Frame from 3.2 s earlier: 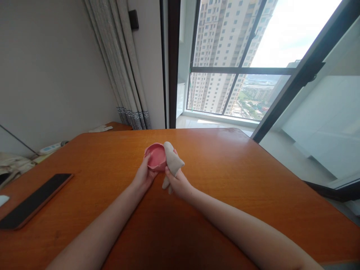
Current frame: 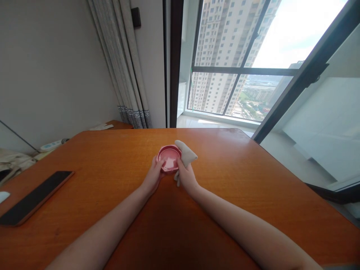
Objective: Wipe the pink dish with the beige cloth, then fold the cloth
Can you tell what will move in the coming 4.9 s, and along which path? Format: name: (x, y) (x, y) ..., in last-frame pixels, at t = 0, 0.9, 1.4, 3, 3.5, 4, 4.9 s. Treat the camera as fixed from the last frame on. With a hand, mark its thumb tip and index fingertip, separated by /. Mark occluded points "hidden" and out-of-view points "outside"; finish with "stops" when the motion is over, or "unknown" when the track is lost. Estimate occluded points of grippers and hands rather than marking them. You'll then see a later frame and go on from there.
pink dish: (169, 159) (169, 161) (169, 163) (218, 149) stops
beige cloth: (185, 157) (185, 155) (185, 160) (175, 172) (175, 171) (175, 172) (159, 161)
left hand: (165, 157)/(166, 153) (163, 159)/(165, 155) (162, 157)/(165, 156) (177, 183)/(178, 172) (178, 188)/(176, 178) (177, 182)/(176, 184) (152, 154)/(150, 149)
right hand: (178, 157)/(177, 155) (183, 151)/(176, 154) (180, 154)/(177, 157) (223, 145)/(220, 142) (229, 146)/(225, 145) (230, 138)/(232, 134) (170, 174)/(166, 167)

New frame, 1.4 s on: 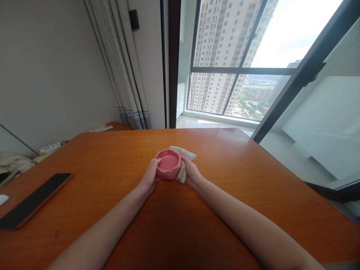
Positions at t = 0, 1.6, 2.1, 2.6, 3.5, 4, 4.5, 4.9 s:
pink dish: (168, 164) (217, 149) stops
beige cloth: (183, 160) (173, 173) (174, 172) (173, 173) (157, 162) (166, 171) (168, 165) (165, 167)
left hand: (160, 158)/(164, 157) (176, 184)/(177, 172) (177, 189)/(175, 179) (176, 183)/(175, 185) (151, 155)/(149, 150) (163, 160)/(162, 165) (146, 158)/(143, 157) (146, 161)/(149, 155)
right hand: (179, 155)/(175, 157) (222, 145)/(219, 142) (227, 146)/(224, 144) (228, 138)/(231, 133) (169, 174)/(165, 168) (173, 162)/(172, 160) (191, 150)/(191, 144) (184, 160)/(185, 151)

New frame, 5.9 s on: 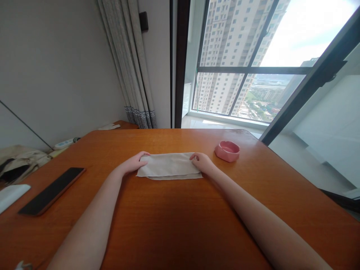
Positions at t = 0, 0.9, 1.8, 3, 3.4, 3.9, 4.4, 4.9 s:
beige cloth: (170, 166) (169, 168) (170, 164) (168, 164) (170, 166) (177, 168) (199, 180) (246, 181)
left hand: (148, 162)/(150, 156) (141, 176)/(145, 160) (179, 176)/(175, 178) (151, 153)/(155, 144) (182, 174)/(191, 169) (178, 167)/(180, 163) (177, 174)/(181, 167) (176, 174)/(180, 167)
right hand: (195, 161)/(190, 161) (199, 163)/(194, 159) (183, 163)/(186, 155) (178, 169)/(180, 158) (189, 162)/(183, 152) (180, 164)/(177, 156) (186, 182)/(198, 184) (239, 184)/(254, 183)

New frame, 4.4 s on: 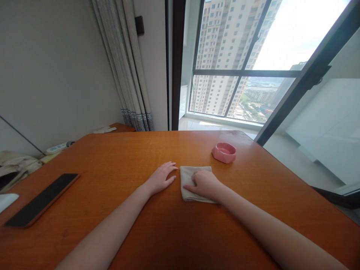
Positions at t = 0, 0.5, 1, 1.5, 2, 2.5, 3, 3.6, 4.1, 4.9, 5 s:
pink dish: (224, 152) (224, 152) (224, 152) (224, 152) (224, 152) (223, 154) (197, 158) (143, 154) (117, 157) stops
beige cloth: (197, 184) (243, 183) (236, 183) (236, 183) (236, 183) (236, 183) (236, 183) (236, 183) (241, 185) (196, 193) (195, 193)
left hand: (175, 178)/(179, 170) (174, 178)/(177, 170) (181, 192)/(186, 190) (180, 192)/(185, 192) (182, 191)/(185, 190) (182, 182)/(179, 186) (180, 178)/(183, 168) (148, 165)/(143, 165) (126, 162)/(122, 159) (189, 198)/(196, 183) (192, 205)/(198, 190)
right hand: (184, 186)/(196, 187) (236, 186)/(250, 185) (177, 188)/(164, 177) (178, 187)/(165, 178) (179, 186)/(168, 175) (224, 159)/(229, 160) (200, 168)/(204, 167) (211, 165)/(209, 160) (236, 174)/(237, 170) (204, 163)/(201, 161) (204, 163)/(202, 162)

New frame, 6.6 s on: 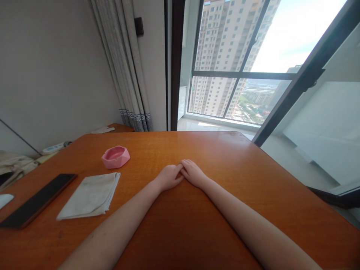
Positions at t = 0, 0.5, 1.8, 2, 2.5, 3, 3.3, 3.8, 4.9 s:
pink dish: (115, 157) (115, 157) (117, 157) (118, 156) (176, 165) (177, 165) (176, 166) (176, 166) (173, 162)
beige cloth: (92, 196) (92, 196) (92, 196) (92, 196) (92, 196) (92, 196) (92, 196) (97, 197) (180, 163)
left hand: (183, 176)/(184, 172) (183, 176)/(183, 171) (124, 161)/(117, 155) (126, 161)/(122, 162) (180, 176)/(176, 176) (180, 178)/(180, 174) (146, 171)/(148, 165) (91, 190)/(83, 180) (169, 166)/(168, 156)
right hand: (181, 169)/(179, 170) (180, 170)/(179, 171) (182, 169)/(177, 162) (181, 168)/(177, 163) (187, 157)/(182, 157) (186, 158)/(180, 159) (186, 158)/(181, 158) (186, 158)/(181, 159) (174, 178)/(174, 171)

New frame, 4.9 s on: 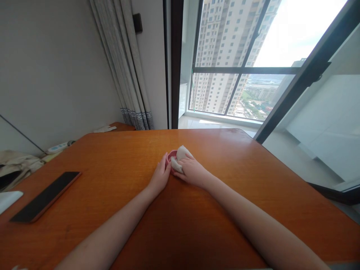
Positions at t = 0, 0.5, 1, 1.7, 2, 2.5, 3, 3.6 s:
pink dish: (174, 159) hidden hidden (169, 158) stops
beige cloth: (181, 159) (177, 162) (175, 164) (177, 165) (172, 167) (175, 168) (174, 170) (173, 171)
right hand: (175, 174)/(175, 168) (172, 169)/(173, 173) (173, 171)/(172, 172) (171, 174)/(169, 173) stops

